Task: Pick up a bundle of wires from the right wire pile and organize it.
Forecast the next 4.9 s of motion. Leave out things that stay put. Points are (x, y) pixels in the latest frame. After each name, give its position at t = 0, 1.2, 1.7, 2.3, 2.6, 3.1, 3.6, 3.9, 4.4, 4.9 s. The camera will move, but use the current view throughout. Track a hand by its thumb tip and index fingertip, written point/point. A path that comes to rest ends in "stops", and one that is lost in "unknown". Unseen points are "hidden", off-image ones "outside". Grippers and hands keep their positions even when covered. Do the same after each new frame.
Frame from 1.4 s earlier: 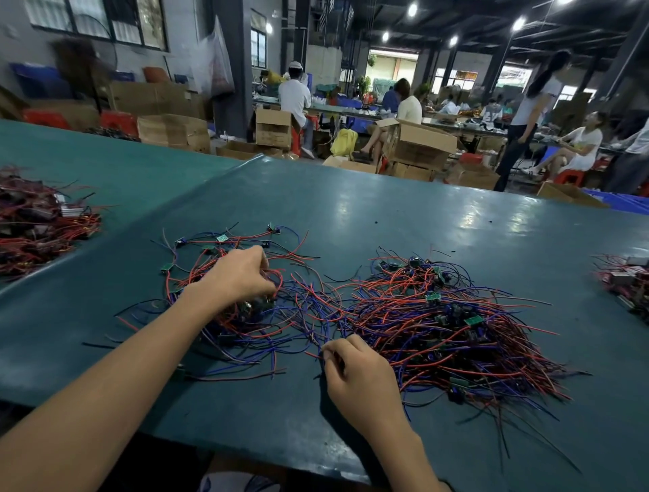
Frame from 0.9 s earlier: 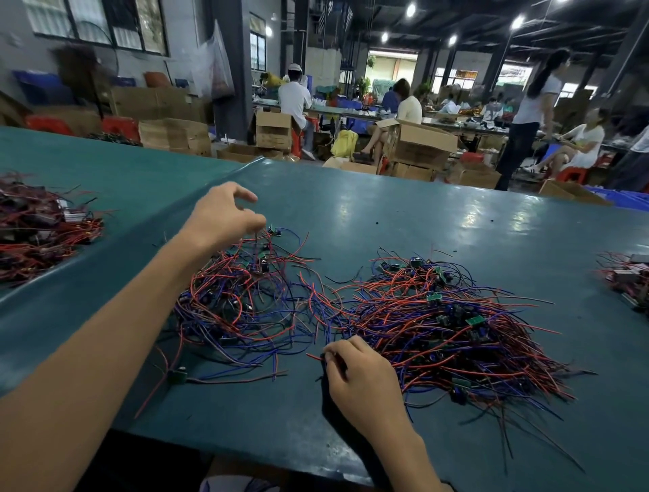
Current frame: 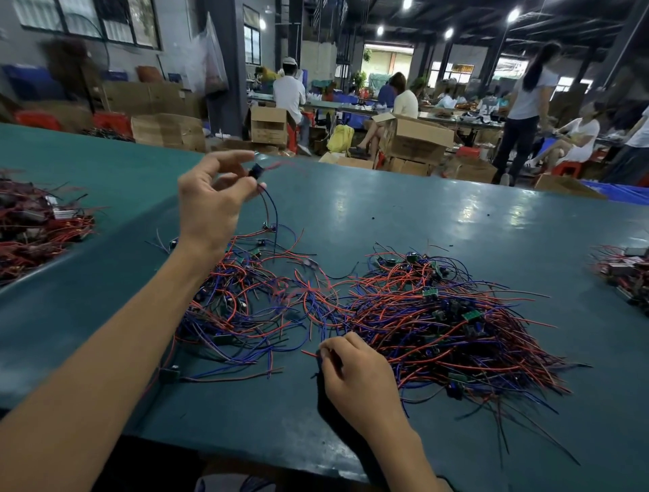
small circuit board with red and blue wires: (257, 171) (340, 300) (335, 299) (334, 295) (337, 296) (335, 296) (329, 297) (333, 293) (328, 290) (321, 293)
left hand: (254, 181)/(252, 158) (344, 303)/(350, 305) (338, 310)/(339, 318) (338, 305)/(343, 320) (345, 311)/(344, 332) (337, 304)/(347, 321) (330, 299)/(340, 302) (333, 283)/(340, 271) (339, 299)/(335, 272) (332, 298)/(318, 272)
right hand: (323, 347)/(320, 346) (343, 289)/(336, 300) (338, 293)/(345, 315) (337, 289)/(343, 306) (355, 270)/(361, 285) (386, 226)/(379, 254) (424, 277)/(384, 275) (338, 295)/(327, 312) (338, 312)/(324, 329) (344, 342)/(335, 367)

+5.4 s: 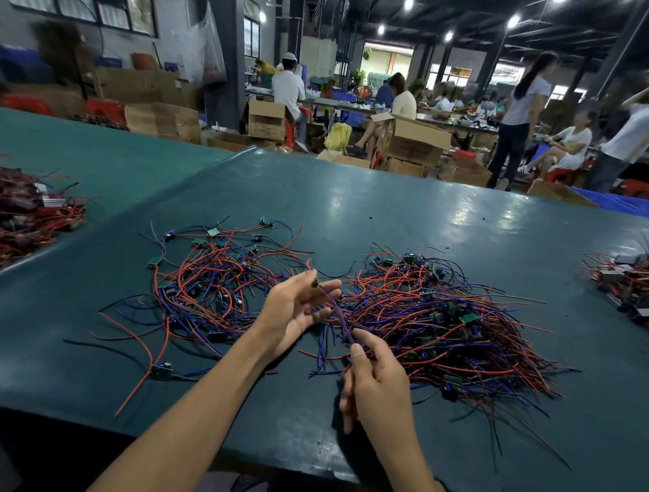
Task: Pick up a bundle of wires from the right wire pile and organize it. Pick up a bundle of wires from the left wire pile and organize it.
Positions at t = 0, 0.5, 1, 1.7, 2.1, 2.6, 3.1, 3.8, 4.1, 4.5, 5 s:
small circuit board with red and blue wires: (315, 284) (318, 272) (317, 272) (329, 279) (373, 286) (385, 304) (352, 299) hidden hidden hidden hidden
small circuit board with red and blue wires: hidden hidden hidden hidden hidden hidden hidden hidden hidden (260, 244) (273, 187)
left hand: (316, 274)/(321, 274) (312, 270)/(333, 264) (314, 270)/(321, 271) (318, 280)/(325, 272) (368, 285)/(371, 281) (377, 301)/(378, 307) (348, 298)/(342, 294) (244, 303)/(237, 298) (254, 293)/(246, 289) (263, 228)/(260, 236) (276, 198)/(273, 176)
right hand: (353, 347)/(346, 332) (363, 350)/(353, 341) (351, 351)/(342, 354) (404, 339)/(396, 342) (535, 294)/(531, 297) (532, 314)/(532, 311) (567, 314)/(578, 319) (347, 355)/(341, 353) stops

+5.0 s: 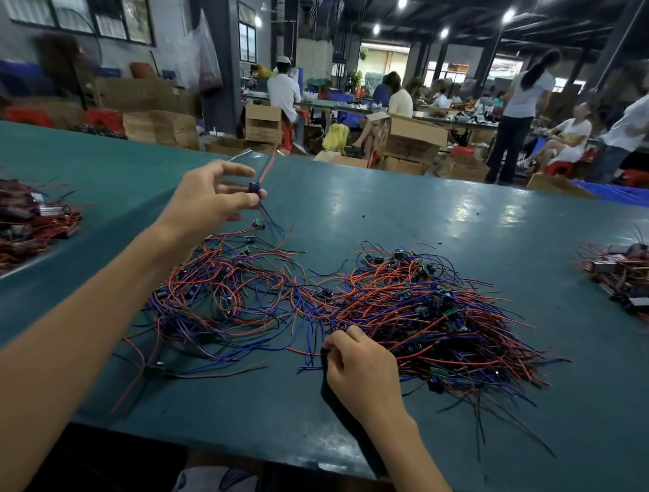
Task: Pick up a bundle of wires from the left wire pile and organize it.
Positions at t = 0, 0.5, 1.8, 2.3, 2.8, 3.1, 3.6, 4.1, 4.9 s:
small circuit board with red and blue wires: (255, 189) (312, 253) (309, 305) (314, 308) (317, 315) (311, 319) (315, 322) (331, 309) (315, 289)
left hand: (258, 199)/(255, 178) (319, 271)/(293, 213) (317, 293)/(325, 301) (321, 295)/(326, 303) (318, 292)/(324, 307) (302, 278)/(306, 287) (290, 255)/(285, 254) (332, 306)/(334, 320) (317, 299)/(320, 298)
right hand: (334, 348)/(327, 349) (353, 290)/(343, 289) (313, 306)/(302, 323) (315, 308)/(301, 313) (315, 308)/(302, 323) (309, 323)/(297, 335) (314, 318)/(300, 331) (327, 302)/(315, 314) (310, 317)/(316, 290)

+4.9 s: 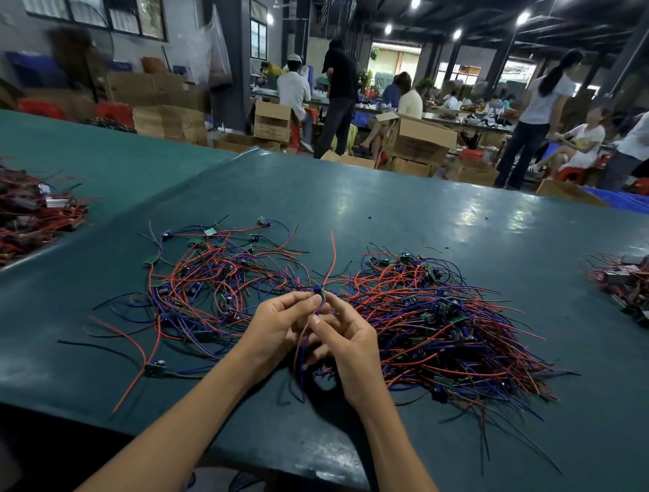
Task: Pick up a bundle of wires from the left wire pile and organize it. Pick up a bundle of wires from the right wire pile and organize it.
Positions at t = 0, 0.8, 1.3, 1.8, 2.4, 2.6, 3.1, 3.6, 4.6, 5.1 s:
small circuit board with red and blue wires: (318, 291) (303, 302) (293, 293) (261, 278) (282, 273) (281, 273) (288, 275) (290, 285) (335, 273) (455, 294)
left hand: (320, 302)/(323, 301) (309, 312)/(295, 290) (302, 302)/(278, 286) (276, 285)/(256, 280) (290, 286)/(288, 274) (277, 271)/(283, 273) (283, 276)/(287, 273) (294, 288)/(286, 290) (328, 288)/(331, 279) (445, 295)/(451, 288)
right hand: (312, 320)/(320, 292) (307, 324)/(302, 342) (315, 352)/(321, 379) (343, 368)/(327, 375) (343, 359)/(333, 350) (347, 360)/(339, 344) (350, 359)/(353, 328) (348, 359)/(345, 334) (347, 360)/(340, 343) (349, 359)/(341, 346)

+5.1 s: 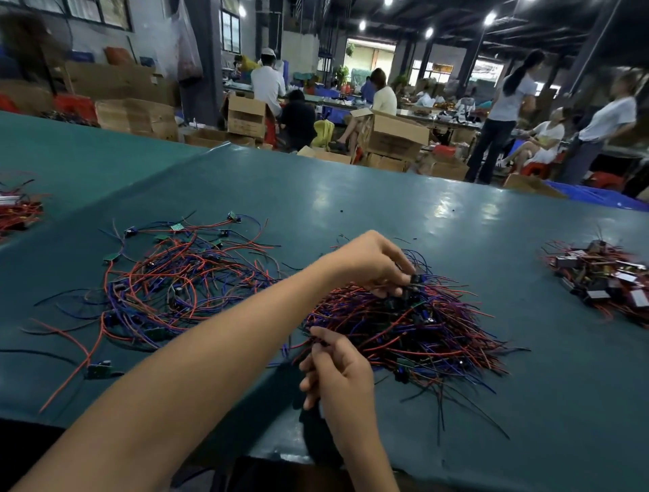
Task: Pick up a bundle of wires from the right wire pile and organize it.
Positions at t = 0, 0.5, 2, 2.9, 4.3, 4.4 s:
small circuit board with red and blue wires: hidden hidden (303, 242) (290, 324) (288, 337) (285, 342)
left hand: (406, 282)/(411, 275) (312, 244)/(318, 236) (294, 253)/(312, 248) (291, 314)/(283, 312) (302, 304)/(305, 320) (301, 303)/(299, 322)
right hand: (314, 347)/(306, 334) (310, 348)/(298, 339) (315, 339)/(305, 327) (290, 320)/(274, 329) (286, 318)/(271, 334) (284, 323)/(267, 340)

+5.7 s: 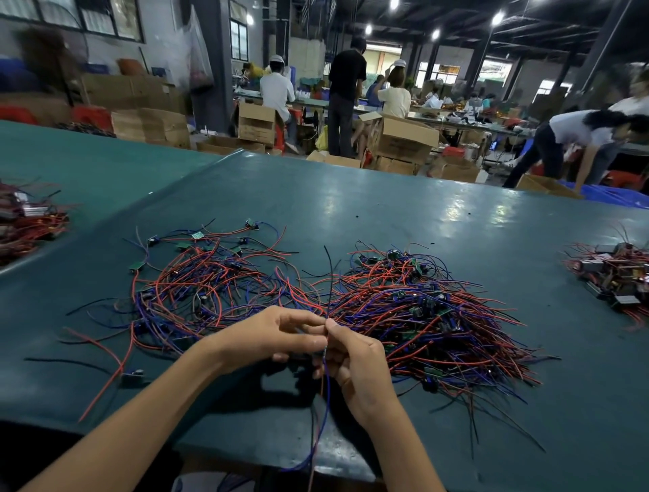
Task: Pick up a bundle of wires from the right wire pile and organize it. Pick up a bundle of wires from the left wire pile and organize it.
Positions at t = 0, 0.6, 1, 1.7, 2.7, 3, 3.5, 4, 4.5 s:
small circuit board with red and blue wires: (324, 340) (310, 327) (301, 316) (274, 297) (296, 328) (303, 321) (315, 317) (312, 290) (312, 287)
left hand: (327, 340)/(334, 329) (310, 320)/(309, 317) (310, 322)/(314, 316) (275, 283)/(278, 295) (313, 339)/(307, 345) (313, 330)/(309, 334) (306, 328)/(310, 336) (278, 314)/(271, 327) (280, 312)/(279, 322)
right hand: (324, 323)/(306, 331) (310, 339)/(296, 329) (314, 335)/(303, 347) (297, 364)/(312, 397) (290, 324)/(314, 336) (295, 310)/(303, 317) (327, 291)/(319, 296) (340, 278)/(329, 281) (340, 281)/(334, 282)

